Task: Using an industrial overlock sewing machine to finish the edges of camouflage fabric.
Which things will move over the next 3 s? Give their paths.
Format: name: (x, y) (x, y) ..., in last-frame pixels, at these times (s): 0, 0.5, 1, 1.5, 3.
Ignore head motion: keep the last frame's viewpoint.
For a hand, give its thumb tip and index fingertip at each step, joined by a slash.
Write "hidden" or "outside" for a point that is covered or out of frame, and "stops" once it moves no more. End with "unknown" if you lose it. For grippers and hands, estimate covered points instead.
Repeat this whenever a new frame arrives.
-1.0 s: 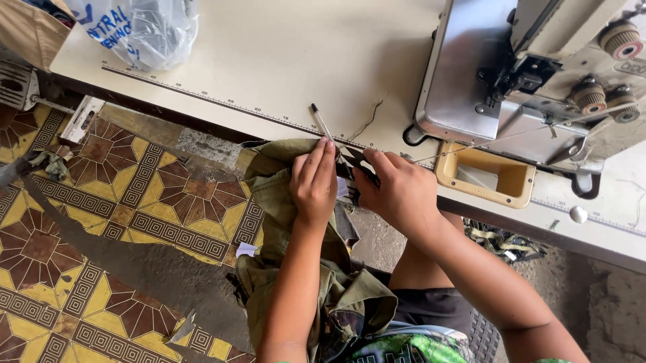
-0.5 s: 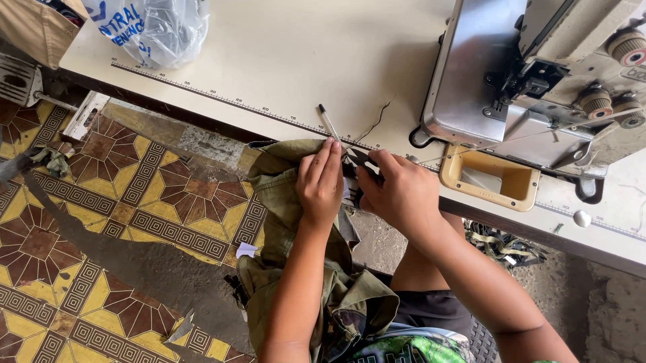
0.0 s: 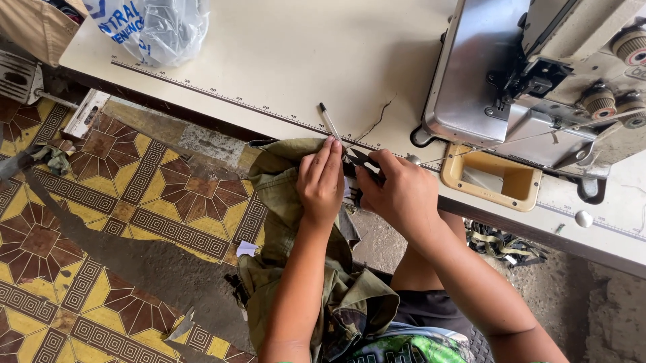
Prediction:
olive green camouflage garment: (283, 224) (282, 224) (283, 224) (284, 224) (318, 256)
black thread snips: (366, 164) (367, 165) (367, 166) (364, 160) (645, 187)
left hand: (336, 153)/(339, 143) (335, 153)/(339, 143) (336, 152)/(340, 142) (337, 153)/(341, 143) (311, 189)/(292, 172)
right hand: (364, 173)/(374, 159) (364, 175)/(375, 159) (365, 175)/(375, 162) (362, 169)/(372, 156) outside

